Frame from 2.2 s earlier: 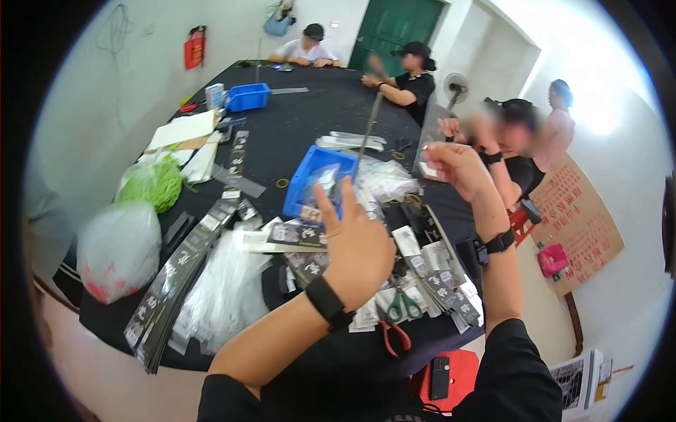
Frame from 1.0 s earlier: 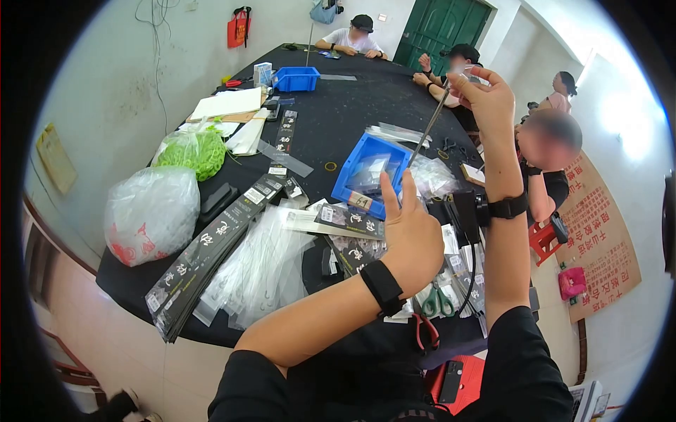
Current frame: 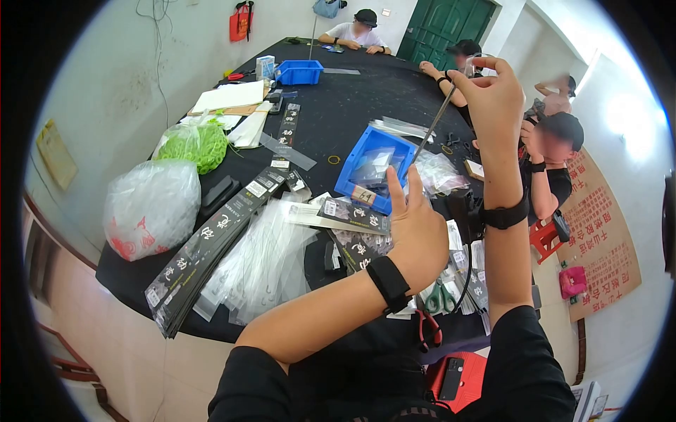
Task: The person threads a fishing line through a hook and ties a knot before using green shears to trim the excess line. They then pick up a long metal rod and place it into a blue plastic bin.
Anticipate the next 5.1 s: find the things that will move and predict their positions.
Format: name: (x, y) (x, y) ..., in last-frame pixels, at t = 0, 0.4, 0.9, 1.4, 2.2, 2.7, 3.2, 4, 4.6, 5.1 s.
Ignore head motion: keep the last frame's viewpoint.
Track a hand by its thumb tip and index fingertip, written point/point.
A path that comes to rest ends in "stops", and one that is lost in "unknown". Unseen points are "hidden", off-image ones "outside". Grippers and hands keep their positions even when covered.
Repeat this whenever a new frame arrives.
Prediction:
clear plastic sleeve: (472, 69) (466, 83) (439, 107) (441, 112) (435, 111) (434, 111) (438, 107) hidden hidden hidden
left hand: (437, 234)/(418, 227) (436, 234)/(418, 226) (422, 280)/(425, 259) (443, 271)/(425, 266) (433, 277)/(428, 275) (432, 285)/(434, 271) (434, 285)/(434, 275) (447, 374)/(444, 364) (396, 414)/(379, 402) outside/(197, 368)
right hand: (455, 72)/(476, 66) (446, 83)/(468, 76) (424, 140)/(434, 133) (404, 163)/(428, 152) (454, 84)/(466, 88) (449, 78)/(460, 86) (477, 47)/(487, 54) (461, 159)/(462, 156) (283, 279)/(278, 277) (442, 238)/(432, 203)

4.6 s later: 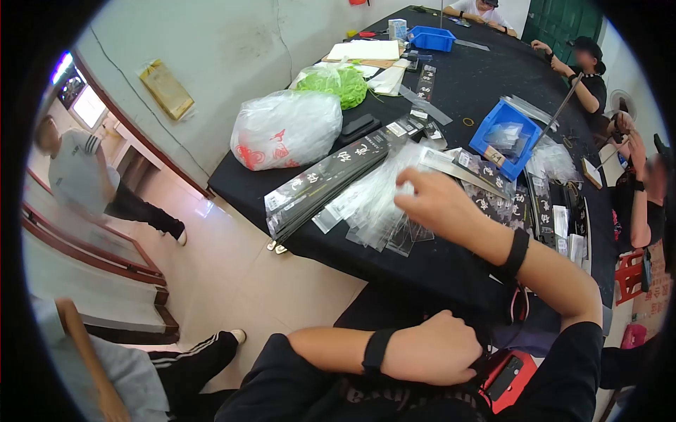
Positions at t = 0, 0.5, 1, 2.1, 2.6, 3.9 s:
thin fishing line with hook: hidden hidden hidden hidden (557, 209) (505, 288)
left hand: (465, 372)/(455, 355) (364, 322)/(359, 211) (294, 294)/(213, 175) (474, 256)/(479, 261) (474, 277)/(454, 285) (468, 286)/(452, 287)
right hand: (412, 207)/(410, 203) (567, 176)/(563, 143) unknown

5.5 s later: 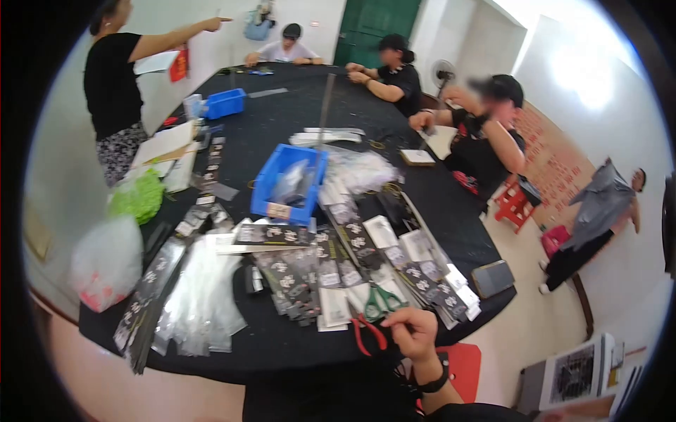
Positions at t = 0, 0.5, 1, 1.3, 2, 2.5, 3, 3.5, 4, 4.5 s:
thin fishing line with hook: hidden hidden (380, 326) (355, 308) (392, 298) (390, 297) (390, 295) (394, 287) (420, 263) (425, 239)

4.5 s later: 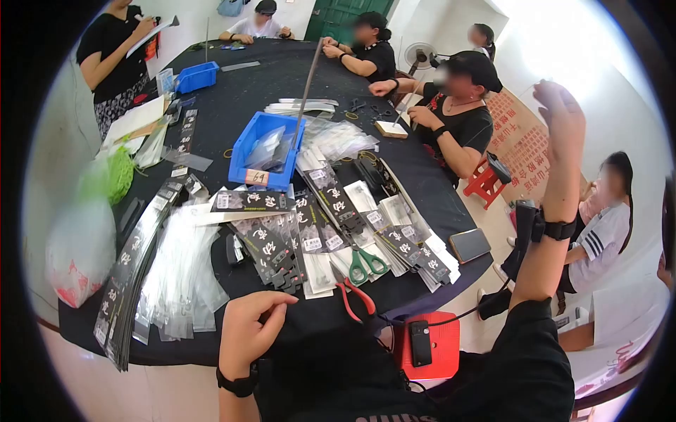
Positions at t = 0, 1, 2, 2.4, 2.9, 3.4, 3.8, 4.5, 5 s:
thin fishing line with hook: (417, 193) (306, 290) (318, 299) (326, 307) (332, 331) (334, 328) stops
left hand: (281, 307)/(288, 302) (295, 309)/(299, 300) (315, 305)/(308, 298) (323, 320)/(319, 320) (329, 334)/(331, 338) (332, 331)/(333, 334) stops
right hand: (543, 84)/(536, 82) (317, 263)/(316, 266) (325, 287)/(324, 288) (335, 308)/(327, 296) (336, 331)/(332, 323) (339, 329)/(337, 321) (341, 328)/(339, 320) stops

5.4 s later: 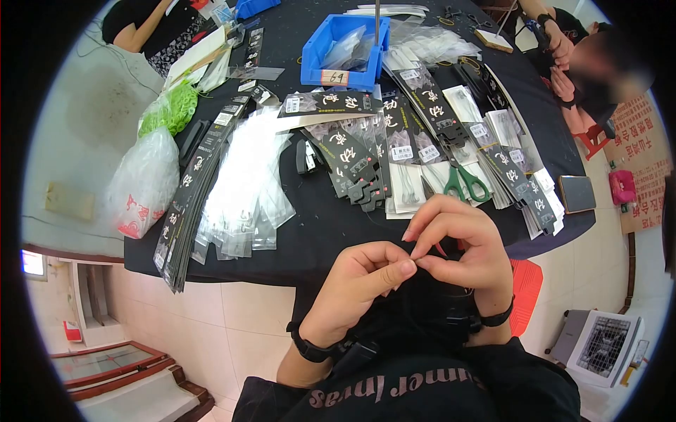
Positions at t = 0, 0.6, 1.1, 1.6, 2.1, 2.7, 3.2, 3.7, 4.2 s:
thin fishing line with hook: (414, 261) (416, 259) (417, 255) (421, 204) (422, 205) (417, 210) (418, 241) (405, 243) (402, 243)
left hand: (410, 262)/(413, 270) (412, 263)/(408, 261) (409, 259)/(405, 254) (377, 235)/(378, 233) (371, 230)/(371, 233) (371, 236)/(374, 234) (393, 251)/(397, 250) (395, 254)/(397, 246) (385, 252)/(394, 244)
right hand: (421, 264)/(423, 255) (426, 263)/(426, 253) (430, 264)/(430, 255) (479, 184)/(476, 173) (484, 181)/(478, 170) (470, 190)/(470, 184) (431, 236)/(427, 225) (408, 244)/(407, 233) (407, 249)/(404, 234)

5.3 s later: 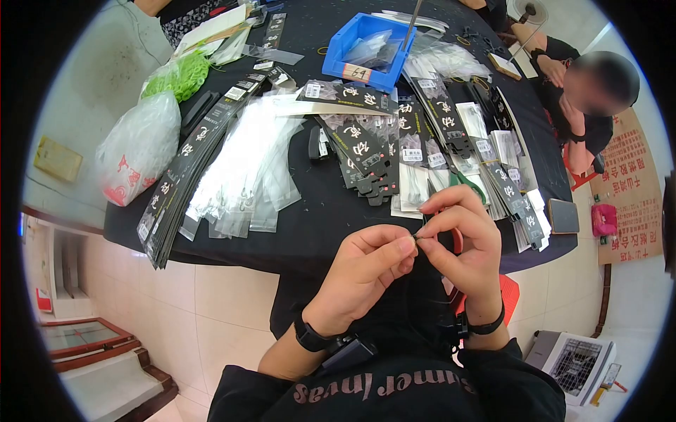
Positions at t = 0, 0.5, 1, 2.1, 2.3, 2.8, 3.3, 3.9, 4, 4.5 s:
thin fishing line with hook: (416, 238) (418, 242) (422, 248) (428, 246) (428, 249) (424, 244) (423, 242) (428, 247) (427, 240) (422, 251)
left hand: (401, 242)/(412, 239) (406, 247)/(411, 241) (414, 254)/(410, 248) (414, 257)/(414, 255) (416, 256)/(420, 256) (419, 258)/(423, 268) (417, 257)/(423, 262) (419, 257)/(419, 256) stops
right hand: (422, 243)/(426, 232) (424, 245)/(428, 237) (425, 255)/(427, 252) (439, 238)/(444, 233) (434, 247)/(442, 241) (429, 245)/(436, 242) (428, 246)/(434, 244) (430, 250)/(435, 244) (433, 249)/(438, 240) (421, 259)/(429, 249)

